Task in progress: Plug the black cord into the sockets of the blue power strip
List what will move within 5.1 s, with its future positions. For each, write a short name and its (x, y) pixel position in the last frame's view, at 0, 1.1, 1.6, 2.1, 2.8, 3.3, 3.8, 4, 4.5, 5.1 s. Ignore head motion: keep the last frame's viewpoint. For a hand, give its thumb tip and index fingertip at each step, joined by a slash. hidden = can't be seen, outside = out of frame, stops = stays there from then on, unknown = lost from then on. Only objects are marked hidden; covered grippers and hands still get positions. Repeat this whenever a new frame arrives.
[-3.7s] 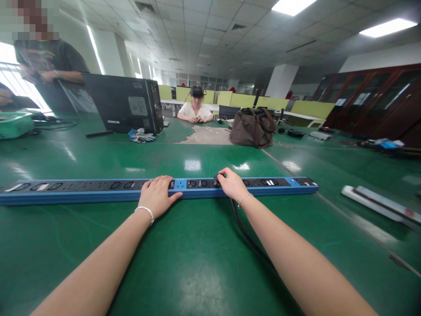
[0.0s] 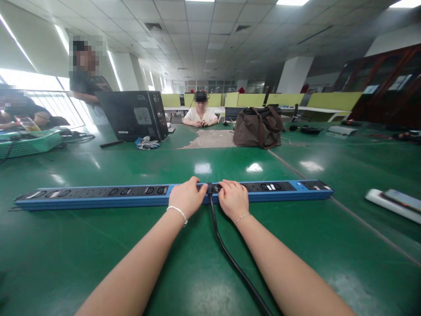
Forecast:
black power cord with plug: (216, 233) (219, 241) (217, 238) (216, 235) (155, 235) (161, 238) (162, 240) (162, 241) (165, 242) (167, 247)
left hand: (204, 185)/(198, 185) (215, 186)/(212, 186) (214, 185)/(208, 185) (213, 185)/(208, 185) (168, 179)/(165, 182) (173, 182)/(169, 184) (174, 184)/(170, 185) (175, 184)/(171, 185) (177, 185)/(173, 184) (176, 187)/(175, 181)

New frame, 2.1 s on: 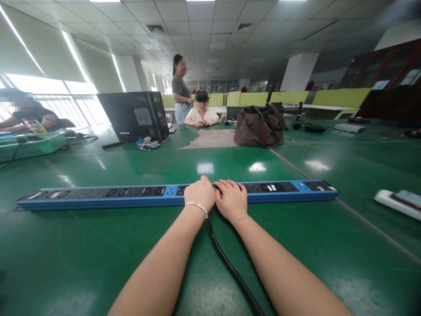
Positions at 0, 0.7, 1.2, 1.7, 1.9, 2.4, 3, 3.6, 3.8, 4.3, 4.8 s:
black power cord with plug: (214, 238) (152, 237) (158, 240) (159, 241) (159, 243) (162, 244) (164, 249) (172, 256) (173, 256) (183, 270) (181, 268)
left hand: (211, 186)/(206, 186) (165, 179)/(163, 183) (171, 183)/(167, 184) (171, 185)/(168, 186) (172, 185)/(169, 186) (175, 186)/(171, 185) (174, 187)/(173, 182) stops
right hand: (218, 190)/(214, 185) (219, 189)/(215, 184) (218, 190)/(215, 184) (218, 189)/(215, 184) (219, 189)/(215, 185) (219, 189)/(216, 184) (219, 189)/(216, 183) (215, 202)/(217, 186) stops

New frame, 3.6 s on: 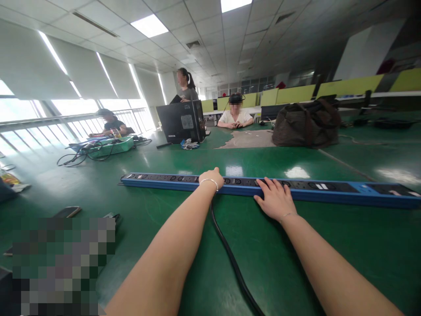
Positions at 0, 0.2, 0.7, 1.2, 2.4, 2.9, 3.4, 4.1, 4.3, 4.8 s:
black power cord with plug: (219, 233) (219, 233) (228, 246) (226, 245) (217, 236) (219, 236) (223, 239) (225, 240) (225, 241) (220, 239)

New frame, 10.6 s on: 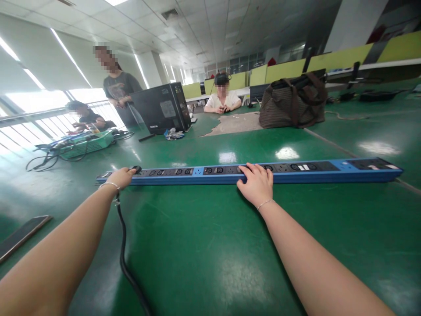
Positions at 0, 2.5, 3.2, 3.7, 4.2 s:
black power cord with plug: hidden (106, 233) (111, 236) (117, 233) (119, 230)

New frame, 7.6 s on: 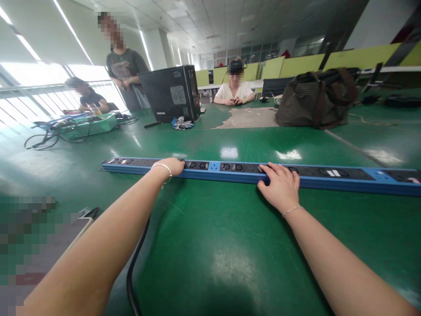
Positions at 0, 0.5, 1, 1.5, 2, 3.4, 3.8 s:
black power cord with plug: (144, 233) (147, 226) (150, 219) (158, 223) hidden hidden (184, 223)

